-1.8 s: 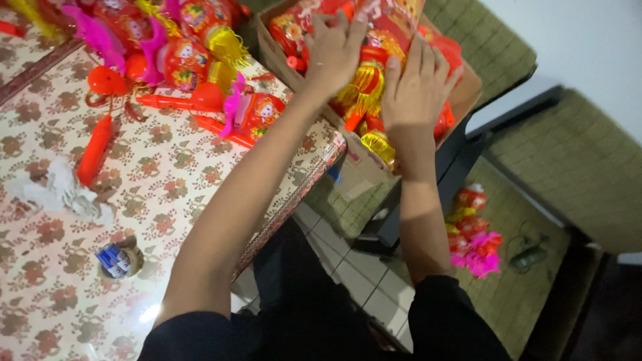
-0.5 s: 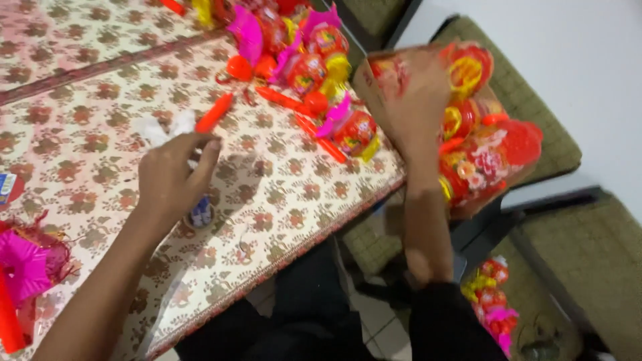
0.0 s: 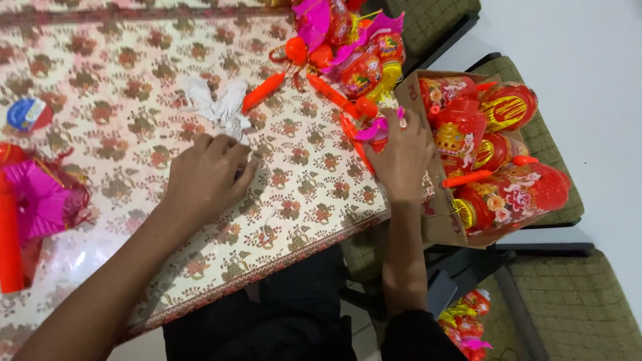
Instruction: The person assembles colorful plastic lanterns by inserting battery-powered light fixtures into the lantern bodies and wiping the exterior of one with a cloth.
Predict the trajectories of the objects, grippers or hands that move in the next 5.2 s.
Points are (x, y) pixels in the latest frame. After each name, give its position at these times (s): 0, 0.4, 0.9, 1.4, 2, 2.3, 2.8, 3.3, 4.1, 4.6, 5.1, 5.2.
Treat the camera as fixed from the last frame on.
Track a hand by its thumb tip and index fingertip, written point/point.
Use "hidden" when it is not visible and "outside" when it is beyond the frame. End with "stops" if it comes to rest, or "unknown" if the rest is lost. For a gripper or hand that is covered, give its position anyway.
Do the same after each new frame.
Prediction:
small red lantern with pink roof and yellow tassel: (387, 132) (371, 146) (229, 146) (124, 115) (185, 121) (199, 122) (171, 145) (180, 155) stops
orange-red tubular lantern handle: (356, 142) hidden hidden hidden (275, 91) (255, 96) (230, 97) (241, 137) (236, 134) stops
left hand: (254, 162)/(246, 154) (272, 169)/(268, 150) (257, 186)/(197, 98) (57, 103)/(106, 84) (152, 127)/(156, 92) (197, 129)/(162, 103) (166, 129)/(130, 94) (226, 140)/(219, 128) (238, 147)/(210, 130) (238, 145)/(211, 130) (224, 127)/(212, 126) (222, 131)/(211, 129)
right hand: (367, 147)/(386, 111) (369, 131)/(392, 102) (266, 127)/(262, 69) (249, 108)/(245, 100) (251, 111)/(260, 94) (262, 100)/(250, 77) (245, 110)/(235, 98) (250, 123)/(240, 142) (257, 117)/(248, 130) (251, 130)/(233, 126) (246, 135)/(230, 124) (243, 137)/(237, 133)

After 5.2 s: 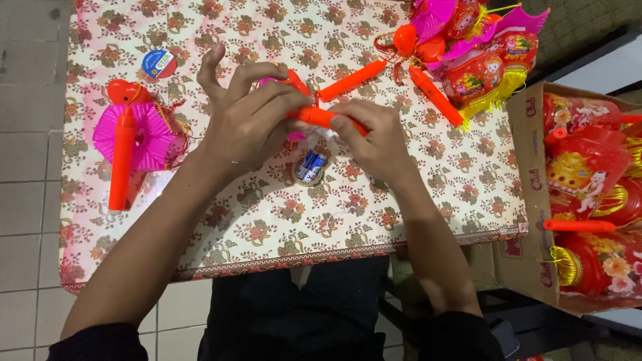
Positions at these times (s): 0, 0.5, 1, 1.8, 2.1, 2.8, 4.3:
orange-red tubular lantern handle: (321, 117) (325, 115) (369, 84) (293, 89) (308, 129) (316, 107) (305, 120)
blue and white AA battery: (316, 166) (316, 166) (316, 166) (316, 166) (313, 168) (383, 110) hidden
blue and white AA battery: (307, 163) (307, 163) (307, 163) (307, 163) (307, 163) (307, 163) (339, 133)
left hand: (315, 108)/(305, 104) (312, 103)/(309, 101) (333, 114)/(325, 110) (300, 104)/(295, 85) (312, 116)/(311, 103) (312, 120)/(316, 98) (297, 135)/(320, 111)
right hand: (334, 119)/(327, 114) (325, 128)/(327, 105) (368, 101)/(378, 78) (334, 140)/(334, 138) (317, 170)/(321, 160) (407, 117)/(418, 117) (348, 123)/(352, 115)

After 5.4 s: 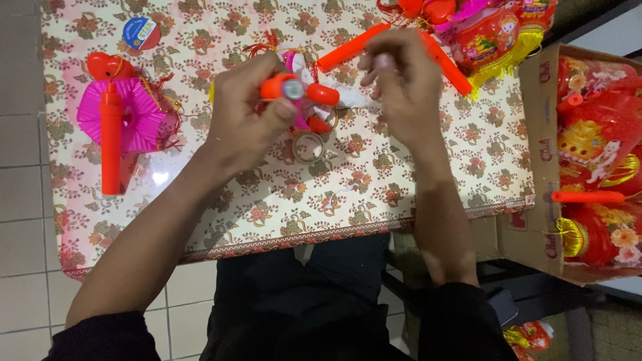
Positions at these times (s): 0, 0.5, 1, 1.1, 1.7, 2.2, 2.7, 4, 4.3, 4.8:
orange-red tubular lantern handle: (278, 88) (232, 62) (241, 52) (260, 68) (273, 93) (281, 99) (281, 93) (286, 99) (285, 91) (289, 86)
small orange-red handle cap: (318, 124) (318, 124) (287, 130) (286, 129) (314, 90) (312, 101) (336, 93) (327, 107) (348, 101) (365, 94)
blue and white AA battery: (292, 89) (271, 67) (247, 42) (273, 62) (300, 94) hidden hidden hidden hidden hidden
left hand: (285, 109)/(288, 104) (230, 50)/(257, 80) (248, 54)/(266, 73) (276, 68)/(278, 89) (303, 109)/(267, 99) (294, 113)/(303, 75) (299, 117)/(278, 62) (272, 79)/(263, 111) (294, 105)/(279, 79) (297, 99)/(278, 50)
right hand: (382, 57)/(370, 48) (324, 104)/(305, 77) (292, 143)/(309, 130) (289, 142)/(299, 127) (326, 94)/(333, 78) (313, 110)/(318, 97) (333, 105)/(337, 86) (323, 111)/(326, 100) (337, 110)/(341, 94) (339, 106)/(345, 89)

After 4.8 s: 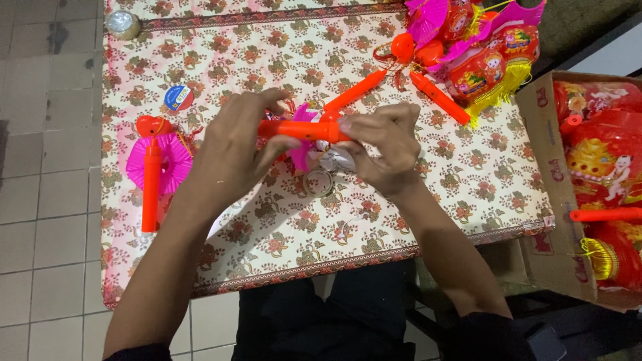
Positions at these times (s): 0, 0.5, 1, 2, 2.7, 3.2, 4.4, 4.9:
small red lantern with pink roof and yellow tassel: (278, 138) (278, 138) (278, 138) (278, 138) (287, 134) (283, 127) (320, 120) (340, 106)
orange-red tubular lantern handle: (294, 129) (299, 132) (303, 133) (309, 129) (268, 87) (267, 98) (269, 101) (253, 94)
small orange-red handle cap: (338, 131) (341, 133) (343, 133) (341, 130) (283, 64) (281, 85) (260, 75) (252, 51)
left hand: (301, 139)/(284, 102) (300, 138)/(291, 108) (303, 142)/(294, 124) (298, 129)/(298, 118) (264, 105)/(264, 94) (303, 152)/(260, 104) (292, 107)/(281, 100) (248, 91)/(269, 78)
right hand: (337, 142)/(341, 128) (341, 146)/(343, 130) (342, 145)/(346, 127) (344, 137)/(347, 122) (335, 166)/(333, 136) (338, 147)/(331, 137) (357, 105)/(324, 116) (365, 101)/(355, 94)

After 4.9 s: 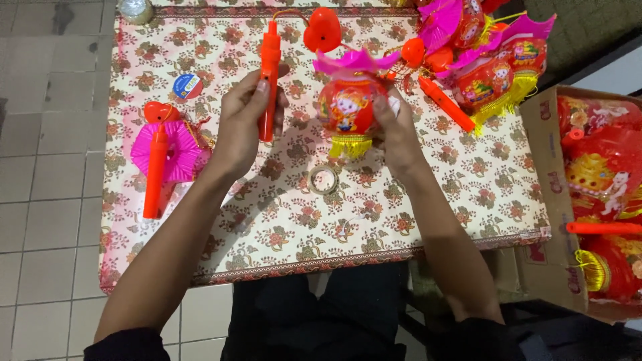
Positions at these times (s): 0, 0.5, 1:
orange-red tubular lantern handle: (268, 86) (263, 75) (263, 71)
left hand: (264, 82)/(285, 71) (253, 87)/(278, 90) (257, 82)/(280, 102)
right hand: (378, 100)/(366, 93) (384, 112)/(375, 94) (383, 117)/(374, 96)

